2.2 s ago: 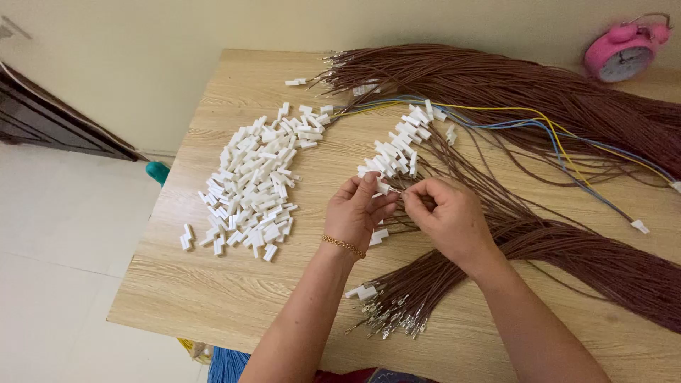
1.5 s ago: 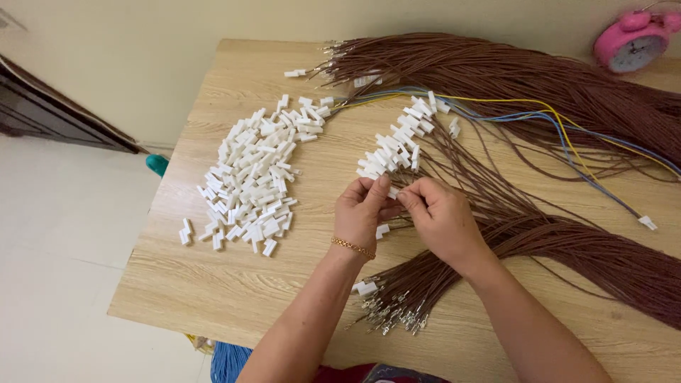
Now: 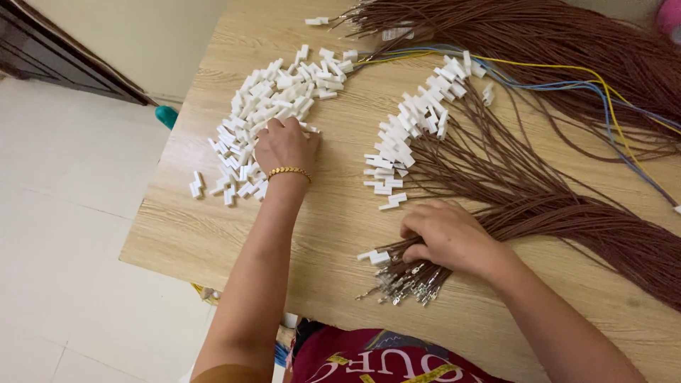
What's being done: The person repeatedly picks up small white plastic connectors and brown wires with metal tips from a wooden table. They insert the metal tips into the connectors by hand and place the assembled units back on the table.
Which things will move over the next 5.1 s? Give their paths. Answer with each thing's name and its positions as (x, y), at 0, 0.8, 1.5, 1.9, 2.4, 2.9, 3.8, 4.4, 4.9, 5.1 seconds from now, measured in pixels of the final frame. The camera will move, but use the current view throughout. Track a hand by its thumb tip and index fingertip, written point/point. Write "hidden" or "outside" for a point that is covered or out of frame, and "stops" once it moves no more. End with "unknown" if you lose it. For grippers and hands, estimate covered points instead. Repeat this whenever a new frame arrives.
brown wire with white connector: (375, 256) (378, 231) (386, 188) hidden hidden hidden hidden hidden hidden hidden
small bunch of brown wires: (404, 247) (423, 222) (428, 190) (443, 175) (447, 180) (469, 160) (440, 186) (428, 185) (468, 172) (469, 171)
white plastic connector: hidden hidden (343, 153) (346, 180) (394, 199) (365, 193) (366, 204) (384, 189) (437, 183) (440, 184)
left hand: (316, 138)/(294, 132) (310, 124)/(309, 122) (324, 147)/(330, 145) (333, 163)/(341, 166) (389, 177)/(393, 187) (354, 175)/(362, 174) (361, 208)/(355, 192) (378, 200)/(372, 185) (450, 195)/(454, 174) (453, 195)/(455, 171)
right hand: (403, 262)/(405, 240) (413, 233)/(400, 221) (410, 204)/(415, 186) (430, 183)/(430, 172) (428, 184)/(430, 174) (452, 170)/(454, 169) (426, 197)/(422, 187) (422, 196)/(423, 191) (448, 187)/(445, 178) (449, 184)/(450, 179)

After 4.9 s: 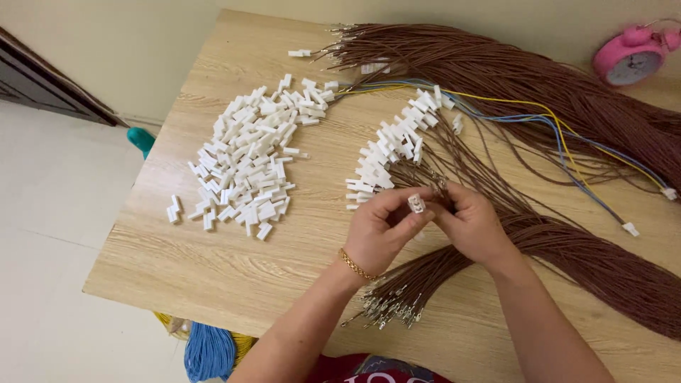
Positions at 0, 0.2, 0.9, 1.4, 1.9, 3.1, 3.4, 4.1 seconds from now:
small bunch of brown wires: (443, 194) (444, 193) (446, 190) (456, 178) (431, 191) (449, 191) (444, 193) (430, 199)
white plastic connector: (416, 203) (419, 204) (416, 209) (369, 177) (375, 192) (384, 182) (386, 182) (392, 189)
left hand: (429, 215)/(432, 196) (431, 215)/(433, 192) (423, 216)/(429, 191) (378, 180)/(375, 165) (364, 175)/(368, 168) (382, 186)/(376, 163) (384, 187)/(378, 165) (392, 194)/(385, 172)
right hand: (426, 207)/(422, 199) (426, 204)/(426, 200) (424, 203)/(424, 199) (446, 191)/(439, 185) (417, 200)/(415, 196) (427, 200)/(433, 198) (423, 202)/(429, 200) (417, 206)/(430, 202)

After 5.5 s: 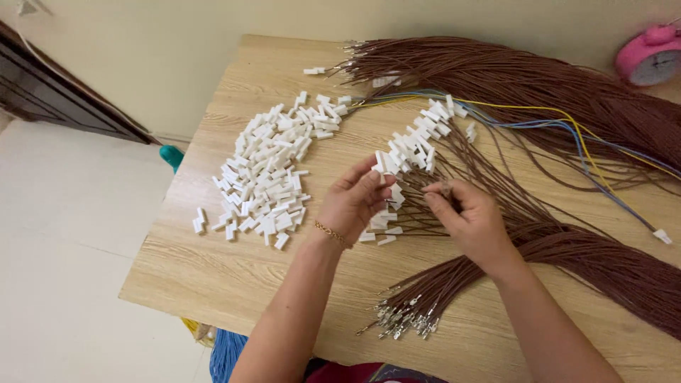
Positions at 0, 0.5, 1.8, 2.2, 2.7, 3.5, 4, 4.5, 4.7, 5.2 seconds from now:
small bunch of brown wires: (448, 195) (446, 199) (441, 195) (441, 193) (478, 177) (457, 191) (446, 198) (442, 202) (444, 200) (445, 197)
white plastic connector: (381, 165) (388, 182) (399, 186) (407, 187) hidden hidden hidden hidden hidden hidden
white plastic connector: hidden hidden hidden hidden hidden (352, 170) (379, 181) (382, 180) (384, 181) (387, 183)
left hand: (374, 175)/(377, 160) (380, 179)/(381, 176) (393, 185)/(394, 183) (404, 188)/(402, 184) (304, 175)/(301, 166) (341, 159)/(349, 155) (360, 167)/(379, 160) (377, 175)/(378, 155) (379, 176)/(377, 160) (383, 180)/(377, 166)
right hand: (429, 199)/(428, 192) (426, 202)/(427, 198) (424, 193)/(435, 203) (426, 193)/(429, 198) (454, 174)/(445, 171) (436, 190)/(438, 186) (421, 198)/(419, 194) (420, 202)/(420, 200) (421, 198)/(422, 200) (426, 194)/(428, 203)

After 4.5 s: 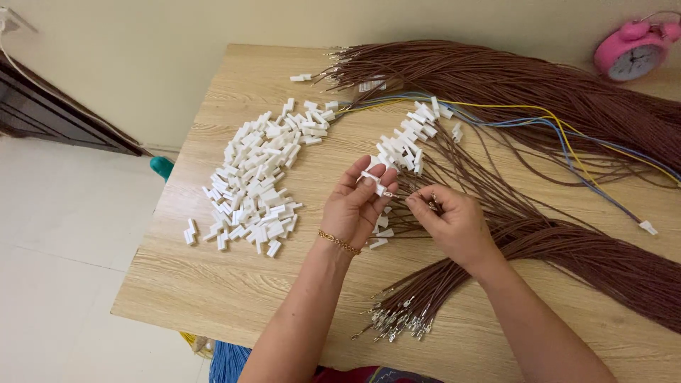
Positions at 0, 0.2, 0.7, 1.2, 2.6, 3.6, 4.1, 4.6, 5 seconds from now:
small bunch of brown wires: (434, 203) (436, 202) (436, 198) (428, 201) (439, 200) (446, 198) (447, 199) (444, 204) (438, 209)
white plastic connector: (375, 184) (377, 185) (379, 187) (387, 191) hidden hidden hidden hidden hidden
white plastic connector: hidden hidden hidden (330, 214) (329, 198) (392, 199) (381, 192) stops
left hand: (369, 179)/(370, 159) (371, 180)/(368, 164) (375, 184)/(369, 170) (385, 187)/(378, 176) (330, 205)/(327, 185) (386, 202)/(389, 183) (367, 182)/(377, 185) (372, 182)/(380, 185) (373, 182)/(378, 189)

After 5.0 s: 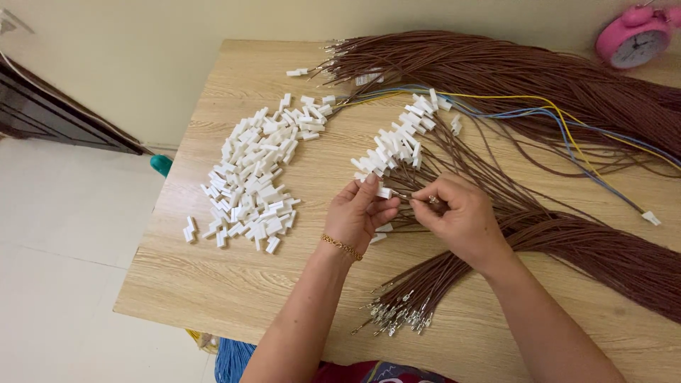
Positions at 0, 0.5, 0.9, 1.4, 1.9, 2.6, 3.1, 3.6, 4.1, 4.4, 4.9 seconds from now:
small bunch of brown wires: (434, 203) (429, 210) (423, 209) (421, 189) (434, 187) (435, 194) (429, 201) (429, 200) (424, 207) (420, 206) (415, 207)
white plastic connector: (380, 190) (382, 194) (391, 198) (375, 195) hidden hidden hidden hidden hidden hidden hidden
white plastic connector: hidden hidden hidden hidden hidden (357, 183) (370, 184) (375, 187) (380, 189) stops
left hand: (370, 178)/(375, 185) (374, 179)/(376, 186) (386, 184)/(382, 195) (390, 185)/(385, 184) (303, 203)/(297, 200) (339, 171)/(343, 168) (368, 182)/(364, 168) (371, 186)/(368, 172) (380, 189)/(374, 175) (385, 192)/(379, 177) (390, 193)/(381, 178)
right hand: (414, 204)/(419, 198) (412, 209)/(417, 202) (410, 208)/(417, 201) (423, 187)/(417, 184) (422, 190)/(425, 186) (415, 200)/(412, 192) (409, 202)/(410, 195) (411, 202)/(413, 198) (408, 205)/(416, 200) stops

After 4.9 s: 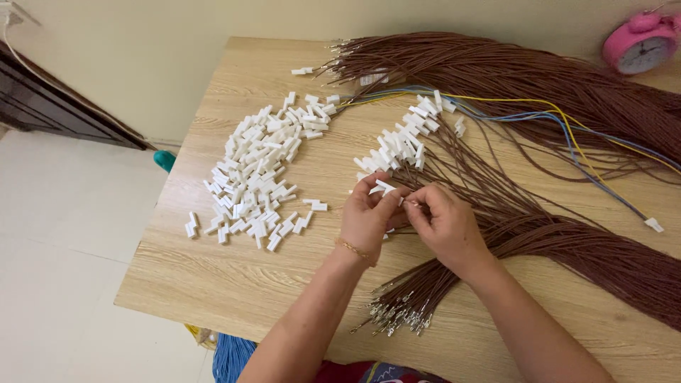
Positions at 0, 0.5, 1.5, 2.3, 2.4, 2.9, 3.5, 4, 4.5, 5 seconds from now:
small bunch of brown wires: (419, 206) (433, 178) (424, 205) (423, 203) (424, 203) (424, 204) (422, 206) (424, 198) hidden hidden
white plastic connector: (315, 204) (335, 204) (378, 202) (379, 195) (377, 194) (379, 196) (388, 198) (388, 189) (364, 176) hidden
small bunch of brown wires: hidden hidden hidden hidden hidden hidden hidden hidden (403, 280) (403, 261)
left hand: (394, 192)/(386, 177) (325, 203)/(320, 175) (379, 204)/(383, 194) (374, 194)/(379, 182) (373, 194)/(377, 181) (378, 195)/(382, 185) (387, 197)/(390, 188) (387, 188)/(391, 176) (369, 179)/(363, 158) (307, 219)/(297, 212)
right hand: (408, 206)/(415, 201) (431, 178)/(423, 177) (412, 210)/(412, 202) (414, 202)/(417, 203) (414, 203)/(418, 204) (411, 204)/(417, 203) (408, 203)/(414, 204) (408, 194)/(415, 197) (404, 299)/(394, 273) (410, 263)/(409, 253)

